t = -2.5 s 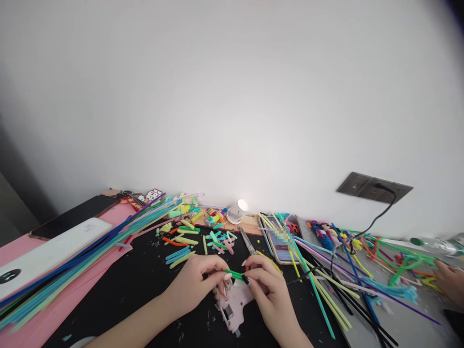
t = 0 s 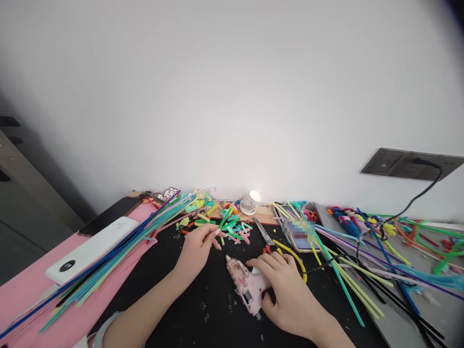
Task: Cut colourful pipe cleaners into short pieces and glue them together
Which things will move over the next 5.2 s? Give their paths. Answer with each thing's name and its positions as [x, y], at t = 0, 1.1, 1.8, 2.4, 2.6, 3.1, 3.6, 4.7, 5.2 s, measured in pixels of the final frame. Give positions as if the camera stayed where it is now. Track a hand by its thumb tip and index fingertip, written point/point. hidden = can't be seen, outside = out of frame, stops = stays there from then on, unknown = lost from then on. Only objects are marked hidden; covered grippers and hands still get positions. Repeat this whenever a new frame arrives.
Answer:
pink hot glue gun: [249, 284] [265, 261] [266, 258] [267, 256] [268, 256] [269, 254] [270, 253] [272, 251] [273, 249]
short green pipe cleaner pair: [228, 221] [240, 233] [240, 232] [238, 231] stops
left hand: [216, 230]/[221, 233] [224, 242]/[230, 250] [225, 242]/[230, 250] [224, 242]/[229, 248] stops
right hand: [274, 295]/[250, 267] [265, 269]/[261, 264] [266, 266]/[267, 269] [268, 266]/[264, 263] [268, 265]/[267, 265] [268, 264]/[264, 254] [269, 262]/[263, 248] [272, 260]/[265, 247] [272, 259]/[266, 244]

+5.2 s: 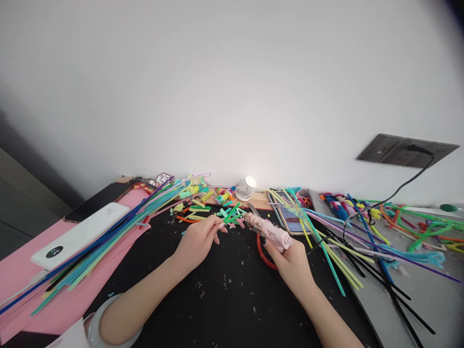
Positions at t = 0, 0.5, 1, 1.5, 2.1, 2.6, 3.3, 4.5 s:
pink hot glue gun: [268, 232] [268, 231] [266, 232] [244, 258] [246, 267] stops
short green pipe cleaner pair: [232, 215] [231, 214] [231, 212] [229, 211] [248, 243] [249, 246] [249, 248] [247, 251]
left hand: [218, 224]/[223, 230] [217, 223]/[222, 229] [218, 222]/[222, 229] [218, 222]/[222, 229] [235, 244]/[236, 258] [235, 245]/[238, 258] [235, 248]/[240, 253] [238, 256]/[241, 252]
right hand: [267, 241]/[261, 227] [267, 240]/[262, 227] [267, 242]/[263, 235] [270, 267]/[249, 241] [262, 248]/[255, 231] [260, 248]/[254, 244] [261, 247]/[256, 248] [258, 251]/[254, 254]

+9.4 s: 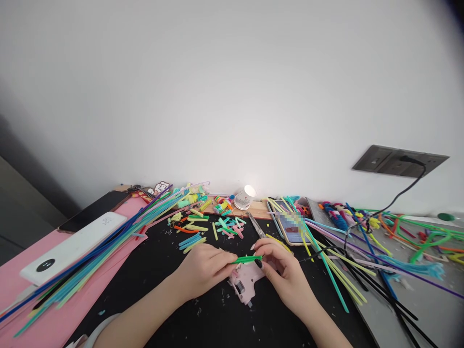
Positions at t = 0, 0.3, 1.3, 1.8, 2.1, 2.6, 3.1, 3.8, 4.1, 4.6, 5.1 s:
short green pipe cleaner pair: [247, 259] [248, 259] [249, 265] [249, 263] [249, 263] [249, 263] [249, 261] [253, 267] [254, 267] [250, 263] [248, 261]
right hand: [262, 261]/[257, 260] [261, 267]/[254, 258] [257, 264]/[254, 269] [259, 264]/[255, 267] [259, 264]/[256, 267] [259, 264]/[255, 267] [260, 262]/[256, 265] [255, 266]/[248, 268] [255, 266]/[249, 270] [259, 264]/[253, 268] [261, 262]/[256, 265]

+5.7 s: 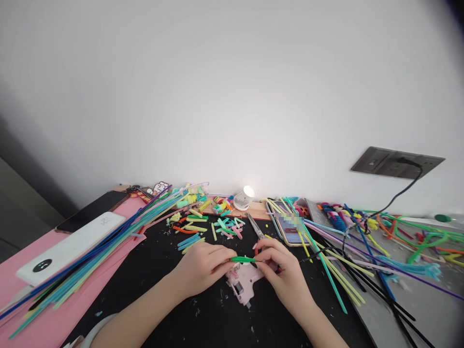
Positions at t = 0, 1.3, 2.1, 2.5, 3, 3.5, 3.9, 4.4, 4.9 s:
short green pipe cleaner pair: [244, 260] [243, 262] [210, 219] [198, 221] stops
left hand: [232, 261]/[236, 259] [232, 260]/[235, 265] [199, 222]/[203, 221] [189, 220]/[193, 221] [191, 219]/[189, 227] [193, 217]/[185, 212] [188, 214]/[192, 215] [186, 215]/[195, 216] [190, 216]/[198, 215]
right hand: [260, 261]/[256, 266] [259, 264]/[255, 269] [266, 252]/[260, 251] [267, 251]/[261, 254] [266, 251]/[261, 255] [266, 251]/[261, 256] stops

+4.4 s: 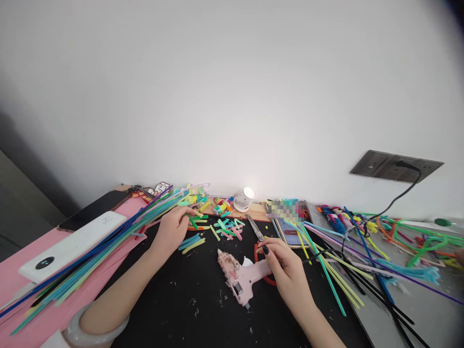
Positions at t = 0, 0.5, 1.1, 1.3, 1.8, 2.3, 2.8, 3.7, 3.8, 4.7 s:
left hand: [187, 216]/[196, 217] [191, 216]/[199, 216] [199, 214]/[200, 212] [200, 216]/[201, 214] [196, 219]/[197, 220] [192, 218]/[196, 214] [193, 219]/[195, 216] [230, 255]/[233, 258] [234, 263]/[239, 263] [232, 265]/[238, 270]
right hand: [267, 249]/[260, 258] [268, 249]/[260, 257] [267, 249]/[260, 258] [268, 249]/[261, 259] [266, 249]/[261, 262] [265, 249]/[259, 263] [265, 250]/[258, 264] [251, 265]/[245, 255] [248, 266]/[242, 264] [248, 263]/[241, 268]

